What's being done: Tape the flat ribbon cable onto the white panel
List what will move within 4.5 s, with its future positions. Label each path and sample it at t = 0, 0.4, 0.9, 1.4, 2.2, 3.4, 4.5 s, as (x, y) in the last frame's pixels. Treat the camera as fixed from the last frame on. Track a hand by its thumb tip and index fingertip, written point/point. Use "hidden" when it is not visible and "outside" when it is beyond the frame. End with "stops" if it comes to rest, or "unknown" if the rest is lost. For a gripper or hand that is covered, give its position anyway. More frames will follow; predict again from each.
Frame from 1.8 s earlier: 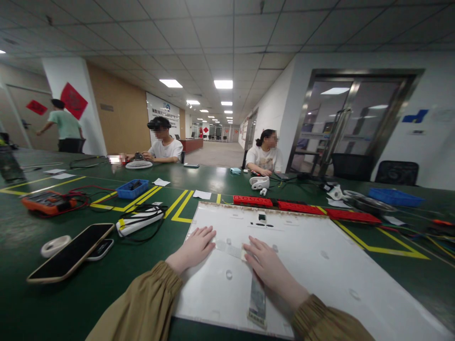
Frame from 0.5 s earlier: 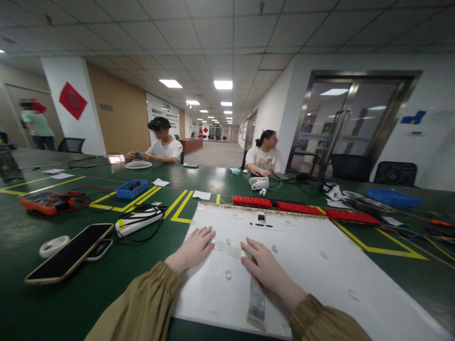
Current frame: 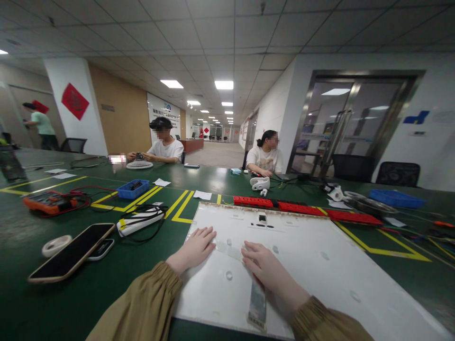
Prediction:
right hand: (245, 258)/(239, 254) (244, 263)/(239, 262) (244, 258)/(239, 260) (247, 254)/(242, 250) (243, 264)/(241, 248) (241, 266)/(238, 248) (245, 253)/(241, 256)

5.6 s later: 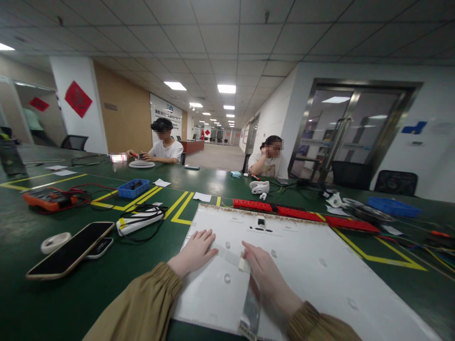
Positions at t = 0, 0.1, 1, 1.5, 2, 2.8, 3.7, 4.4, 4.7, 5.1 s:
right hand: (247, 249)/(241, 244) (247, 249)/(241, 243) (248, 249)/(241, 245) (245, 251)/(238, 246) (243, 253)/(236, 249) (242, 255)/(237, 246) (242, 256)/(236, 262) (243, 253)/(237, 252) (243, 254)/(239, 249) (245, 251)/(239, 248)

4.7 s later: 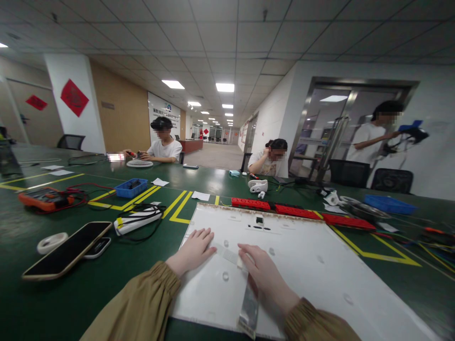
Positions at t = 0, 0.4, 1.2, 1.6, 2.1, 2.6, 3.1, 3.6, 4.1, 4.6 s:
right hand: (242, 252)/(237, 248) (243, 249)/(237, 246) (246, 247)/(238, 248) (245, 248)/(238, 250) (248, 245)/(240, 248) (248, 245)/(240, 246) (246, 246)/(239, 244) (245, 247)/(238, 247) (241, 251)/(235, 251) (242, 251)/(238, 245)

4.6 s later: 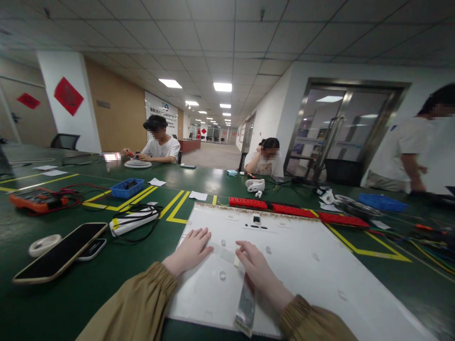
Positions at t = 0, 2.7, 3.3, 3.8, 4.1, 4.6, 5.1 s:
flat silver-white ribbon cable: (237, 260) (219, 262) (220, 264) stops
left hand: (211, 247)/(212, 236) (192, 245)/(202, 237) (196, 243)/(200, 239) (199, 241)/(203, 239) (199, 239)/(204, 239) (200, 245)/(206, 232) (197, 253)/(202, 233)
right hand: (239, 250)/(235, 245) (223, 267)/(224, 273) (225, 264)/(225, 273) (226, 269)/(224, 272) (228, 273)/(225, 275) (235, 267)/(233, 271) (235, 264)/(233, 265)

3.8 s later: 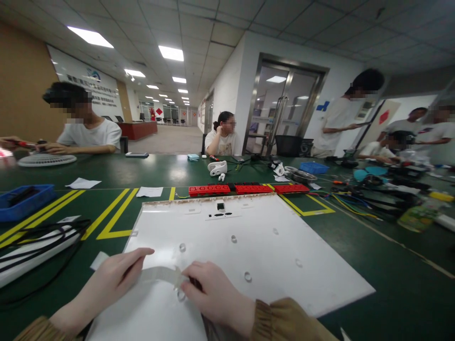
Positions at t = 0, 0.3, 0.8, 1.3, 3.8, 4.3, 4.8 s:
flat silver-white ribbon cable: (178, 278) (179, 279) (182, 280) (181, 281) (202, 258) (203, 256) (230, 254)
left hand: (143, 261)/(152, 254) (143, 258)/(153, 253) (144, 267)/(153, 245) (144, 277)/(147, 248) (145, 268)/(136, 274) (146, 271)/(139, 266) (185, 262)/(178, 262)
right hand: (185, 286)/(183, 289) (187, 289)/(184, 292) (195, 280)/(192, 285) (194, 279)/(192, 279) (213, 244)/(220, 265) (216, 242)/(215, 247) (205, 256)/(197, 252)

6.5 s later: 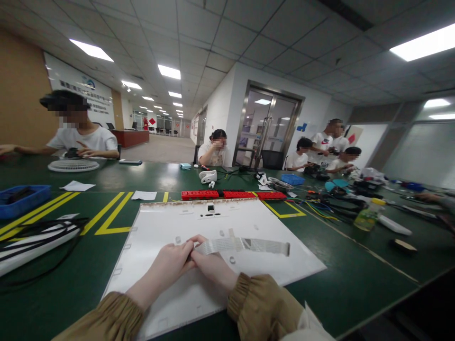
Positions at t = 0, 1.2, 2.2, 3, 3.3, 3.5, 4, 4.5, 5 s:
left hand: (195, 258)/(191, 251) (184, 235)/(182, 223) (196, 244)/(193, 241) (197, 247)/(195, 256) (197, 247)/(194, 252) (196, 248)/(194, 252) (198, 248)/(194, 256) (198, 248)/(194, 255) (197, 248)/(194, 251)
right hand: (192, 252)/(189, 246) (206, 234)/(202, 233) (202, 233)/(201, 239) (201, 235)/(202, 242) (202, 236)/(202, 239) (201, 236)/(202, 239) (201, 237)/(202, 240) stops

